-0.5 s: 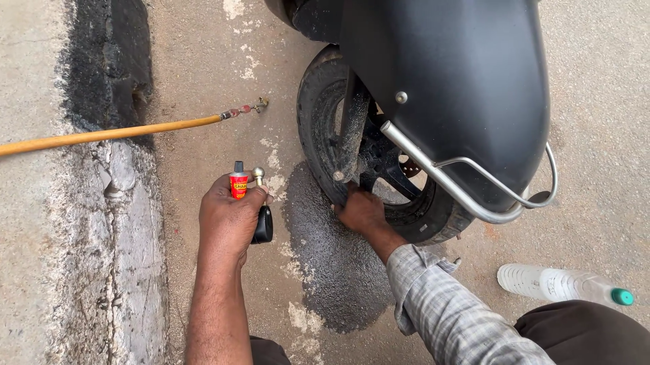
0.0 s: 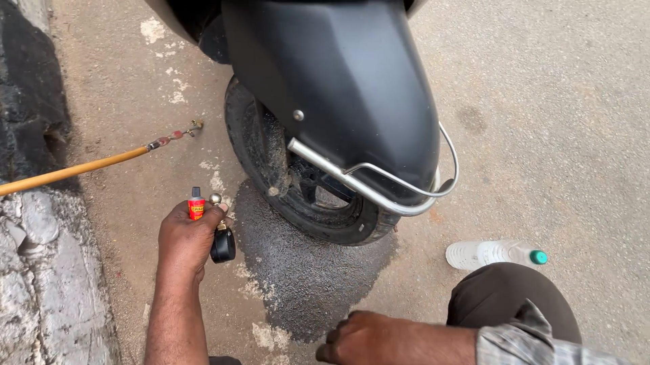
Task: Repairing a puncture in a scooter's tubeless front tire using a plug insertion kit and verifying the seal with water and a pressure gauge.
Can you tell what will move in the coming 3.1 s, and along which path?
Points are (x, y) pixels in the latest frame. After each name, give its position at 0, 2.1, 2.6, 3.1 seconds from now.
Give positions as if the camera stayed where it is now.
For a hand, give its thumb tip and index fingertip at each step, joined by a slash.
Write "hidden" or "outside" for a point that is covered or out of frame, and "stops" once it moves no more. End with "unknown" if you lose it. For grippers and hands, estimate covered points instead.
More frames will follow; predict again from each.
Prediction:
red glue tube and black pressure gauge: (210, 225) outside outside hidden
left hand: (221, 207)/(216, 203) outside outside unknown

